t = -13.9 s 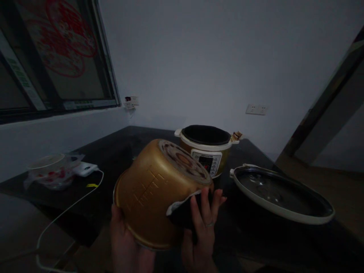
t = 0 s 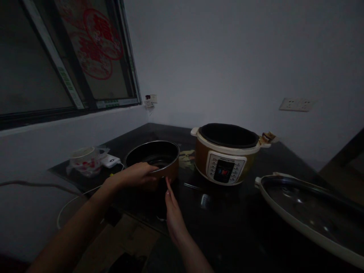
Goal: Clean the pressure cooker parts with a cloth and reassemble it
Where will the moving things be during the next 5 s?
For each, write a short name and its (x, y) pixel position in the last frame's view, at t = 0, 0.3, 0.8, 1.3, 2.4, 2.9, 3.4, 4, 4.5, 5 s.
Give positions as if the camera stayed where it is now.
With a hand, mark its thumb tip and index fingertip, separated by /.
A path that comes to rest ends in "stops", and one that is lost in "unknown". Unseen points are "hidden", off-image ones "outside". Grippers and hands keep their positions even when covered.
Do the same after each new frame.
black cloth with white edge: (161, 202) (160, 201) (160, 199) (171, 208) (206, 217) (216, 221) (260, 211) (258, 192) (229, 203) (193, 199)
pressure cooker lid: (316, 215) (316, 215) (316, 215) (316, 215) (316, 215) (316, 215) (316, 215) (328, 224) (295, 247) (246, 222)
right hand: (168, 189)/(166, 179) (167, 188)/(165, 178) (167, 187)/(165, 179) (181, 195)/(177, 189) (212, 210)/(212, 200) (284, 247)/(266, 237) outside outside outside (303, 242)/(299, 234)

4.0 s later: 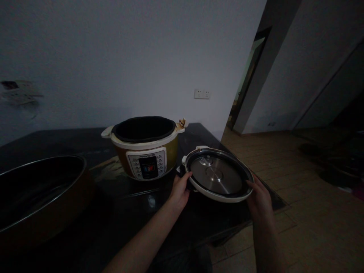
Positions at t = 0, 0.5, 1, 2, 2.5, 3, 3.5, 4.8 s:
black cloth with white edge: (181, 173) (153, 199) (116, 217) (116, 216) (116, 227) (148, 189) (152, 184) (161, 187)
pressure cooker lid: (218, 174) (204, 202) (175, 204) (174, 206) (171, 209) (174, 202) stops
left hand: (192, 172)/(188, 168) (170, 208)/(160, 195) (134, 222)/(124, 210) (131, 210)/(127, 206) (123, 225)/(114, 212) (153, 205)/(160, 181) (159, 195)/(161, 173) (179, 200)/(175, 179)
right hand: (246, 179)/(247, 172) (233, 197)/(235, 191) (206, 197)/(207, 190) (206, 201)/(208, 190) (214, 200)/(205, 193) (215, 201)/(205, 191) (215, 201)/(206, 192) (215, 199)/(208, 189)

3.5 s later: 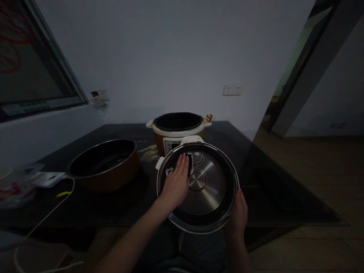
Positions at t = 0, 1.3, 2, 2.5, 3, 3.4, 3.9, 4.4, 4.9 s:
black cloth with white edge: (181, 165) (188, 169) (199, 164) (214, 182) (200, 208) (209, 190) (192, 176) (180, 187) (196, 195)
left hand: (186, 175)/(188, 158) (203, 182)/(200, 164) (215, 181)/(208, 158) (223, 204)/(228, 182) (207, 240)/(216, 211) (215, 213)/(222, 191) (201, 200)/(207, 175) (189, 215)/(191, 185) (207, 224)/(211, 198)

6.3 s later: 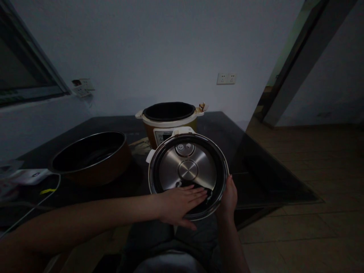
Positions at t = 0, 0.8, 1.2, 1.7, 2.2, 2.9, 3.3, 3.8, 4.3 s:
black cloth with white edge: (193, 193) (170, 173) (174, 160) (174, 190) (200, 193) (186, 192) (174, 180) (175, 161) (177, 183)
left hand: (198, 231)/(208, 197) (175, 205)/(171, 167) (168, 168)/(175, 155) (169, 199)/(174, 183) (207, 222)/(211, 195) (197, 220)/(201, 199) (183, 201)/(185, 180) (181, 172)/(181, 154) (182, 199)/(188, 178)

